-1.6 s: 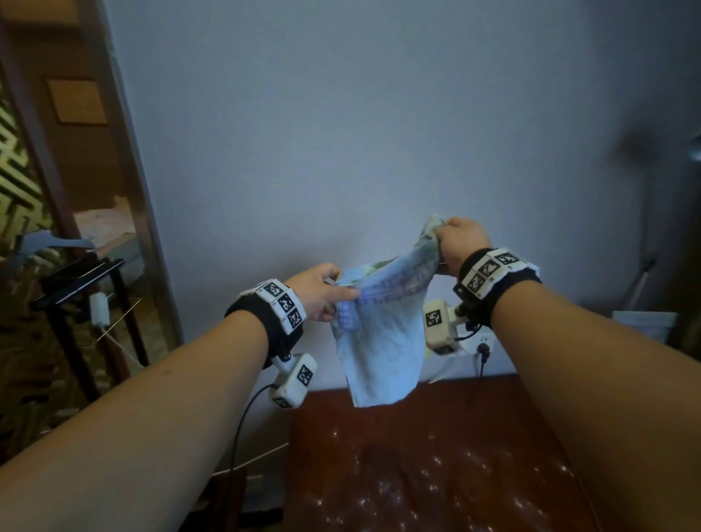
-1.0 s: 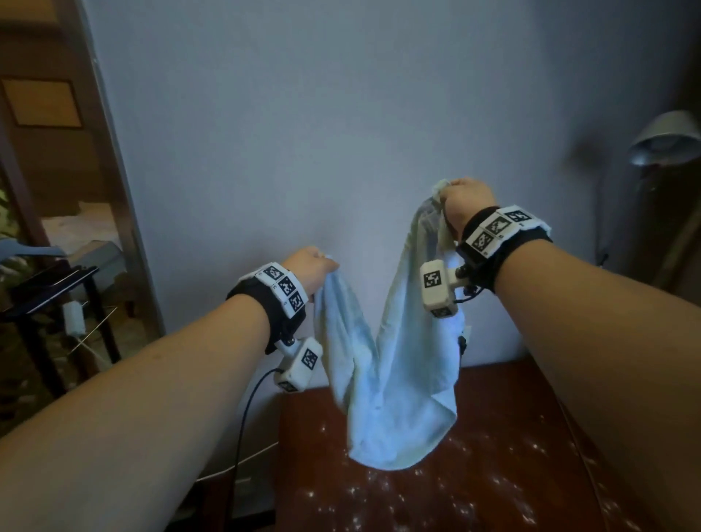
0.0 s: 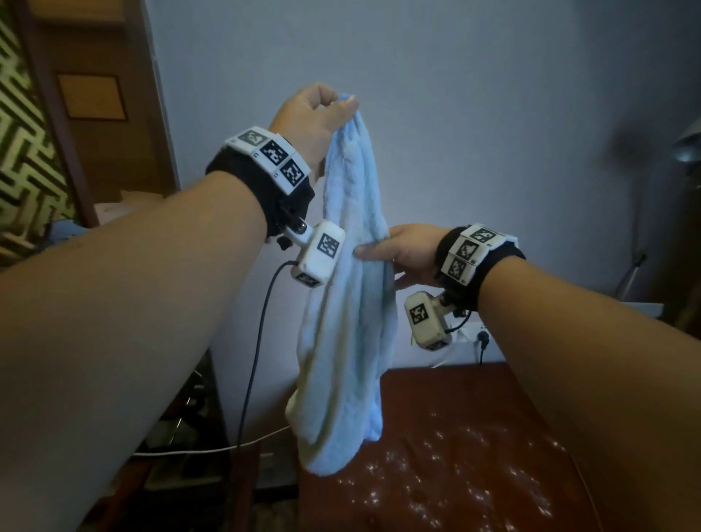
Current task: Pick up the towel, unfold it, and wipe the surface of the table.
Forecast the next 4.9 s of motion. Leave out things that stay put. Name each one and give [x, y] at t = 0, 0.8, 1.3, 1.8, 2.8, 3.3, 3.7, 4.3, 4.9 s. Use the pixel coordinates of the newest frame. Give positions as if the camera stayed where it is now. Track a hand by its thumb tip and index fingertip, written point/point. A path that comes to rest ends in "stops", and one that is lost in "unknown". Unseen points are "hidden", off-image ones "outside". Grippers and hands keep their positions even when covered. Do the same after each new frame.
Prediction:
light blue towel: [348, 307] [293, 346] [294, 333] [300, 334] [327, 373] [327, 417] [329, 426] [338, 403] [339, 393]
left hand: [359, 103]/[342, 115] [295, 252]/[283, 251] [244, 229]/[235, 224] [284, 257]/[275, 261] [314, 337]/[305, 333] [326, 390]/[325, 386] [342, 421]/[325, 392] [340, 417]/[337, 384] [353, 404]/[330, 377]
right hand: [357, 258]/[356, 259] [289, 211]/[301, 216] [310, 259]/[321, 258] [334, 271]/[340, 270] [352, 331]/[357, 331] [338, 389]/[338, 385] [331, 416]/[322, 392] [344, 397]/[332, 378] [345, 400]/[334, 376]

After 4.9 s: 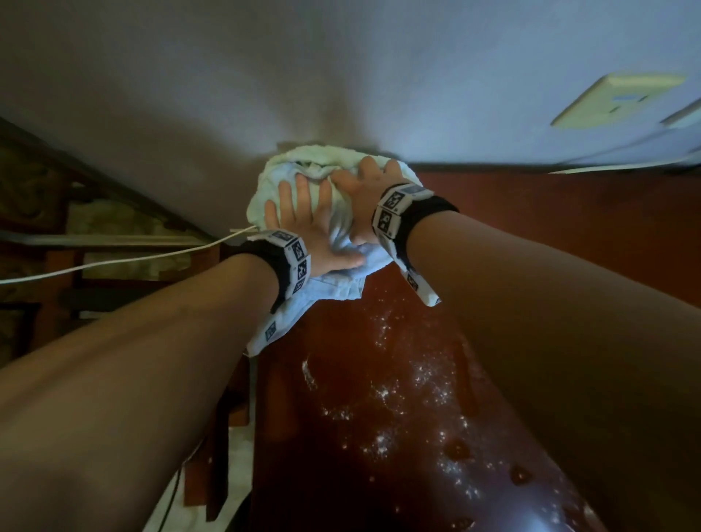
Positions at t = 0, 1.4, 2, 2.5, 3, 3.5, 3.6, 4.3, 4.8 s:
light blue towel: [340, 225] [336, 429] outside outside outside outside outside [325, 365] [364, 218]
left hand: [367, 256]/[324, 181] [347, 510]/[347, 423] outside outside unknown
right hand: [351, 247]/[333, 177] [360, 486]/[364, 428] outside outside unknown

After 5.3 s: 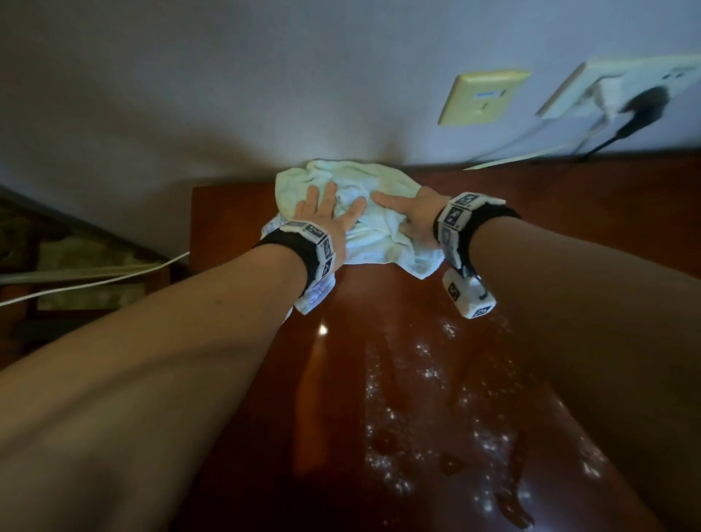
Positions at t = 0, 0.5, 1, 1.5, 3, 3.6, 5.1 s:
light blue towel: [364, 219] [381, 320] [368, 511] outside [281, 484] [307, 347] [503, 271]
left hand: [334, 249]/[359, 196] [349, 347]/[383, 303] outside/[372, 504] outside outside/[252, 455] [331, 385]/[288, 313] [532, 307]/[489, 244]
right hand: [395, 232]/[387, 205] [413, 343]/[396, 295] outside/[381, 481] outside outside/[280, 492] [346, 402]/[297, 356] [543, 323]/[503, 267]

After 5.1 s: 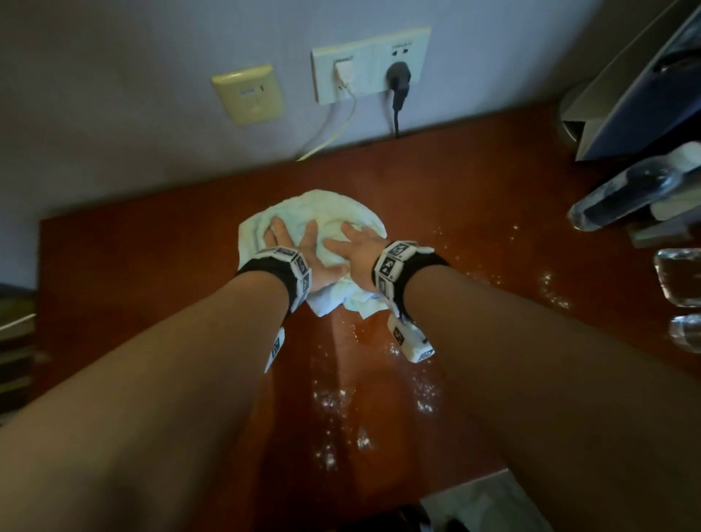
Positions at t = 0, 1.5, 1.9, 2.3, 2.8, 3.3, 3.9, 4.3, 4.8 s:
light blue towel: [323, 241] outside outside [108, 528] [156, 408] [254, 254] [345, 176] [371, 185] [402, 263]
left hand: [349, 268]/[311, 221] outside/[275, 520] outside outside/[104, 506] [215, 461]/[148, 404] [296, 288]/[249, 247] [350, 204]/[341, 172] [380, 216]/[365, 179] [399, 311]/[398, 261]
right hand: [367, 281]/[328, 239] outside outside outside/[109, 518] [218, 460]/[162, 403] [308, 304]/[266, 247] [398, 209]/[357, 170] [421, 212]/[381, 179] [459, 305]/[408, 262]

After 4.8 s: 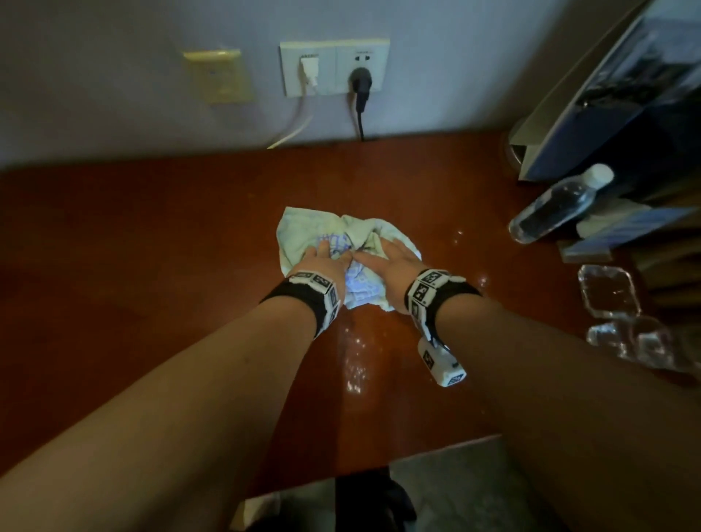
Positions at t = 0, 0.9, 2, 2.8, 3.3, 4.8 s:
light blue towel: [350, 250] [349, 462] [288, 437] [315, 291] [351, 218] [463, 292]
left hand: [341, 294]/[347, 249] [334, 506]/[340, 473] [223, 345]/[219, 353] [307, 354]/[305, 262] [361, 253]/[340, 190] [436, 327]/[470, 276]
right hand: [400, 295]/[357, 251] [397, 524]/[357, 457] [366, 354]/[380, 329] [306, 354]/[311, 280] [346, 259]/[347, 205] [472, 334]/[464, 300]

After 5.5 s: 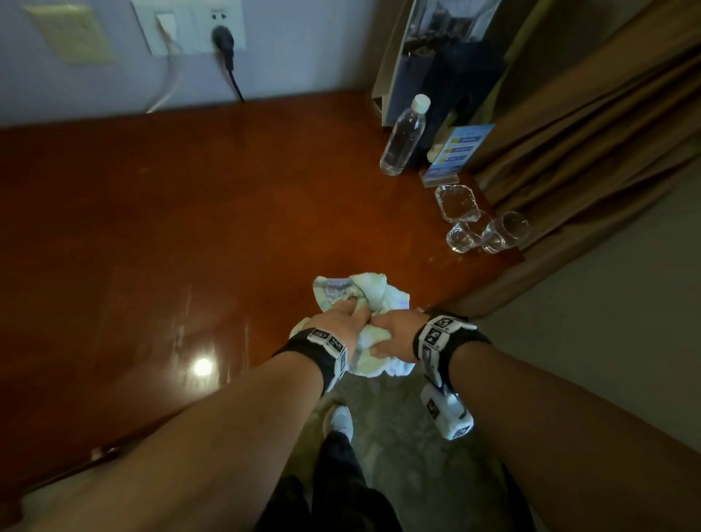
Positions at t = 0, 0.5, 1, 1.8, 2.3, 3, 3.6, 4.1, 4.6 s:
light blue towel: [364, 318] [290, 328] [245, 309] [291, 202] [308, 122] [334, 101] [326, 141] [342, 187] [399, 227]
left hand: [349, 354]/[367, 313] [260, 295]/[244, 285] [255, 381]/[240, 316] [292, 236]/[285, 195] [316, 150]/[306, 109] [333, 110]/[341, 92] [314, 158]/[325, 122] [343, 200]/[345, 169] [404, 243]/[400, 209]
right hand: [372, 352]/[366, 324] [297, 287]/[305, 279] [268, 366]/[258, 283] [315, 220]/[299, 177] [316, 142]/[311, 100] [323, 133]/[344, 99] [321, 164]/[338, 133] [355, 220]/[350, 183] [405, 258]/[406, 222]

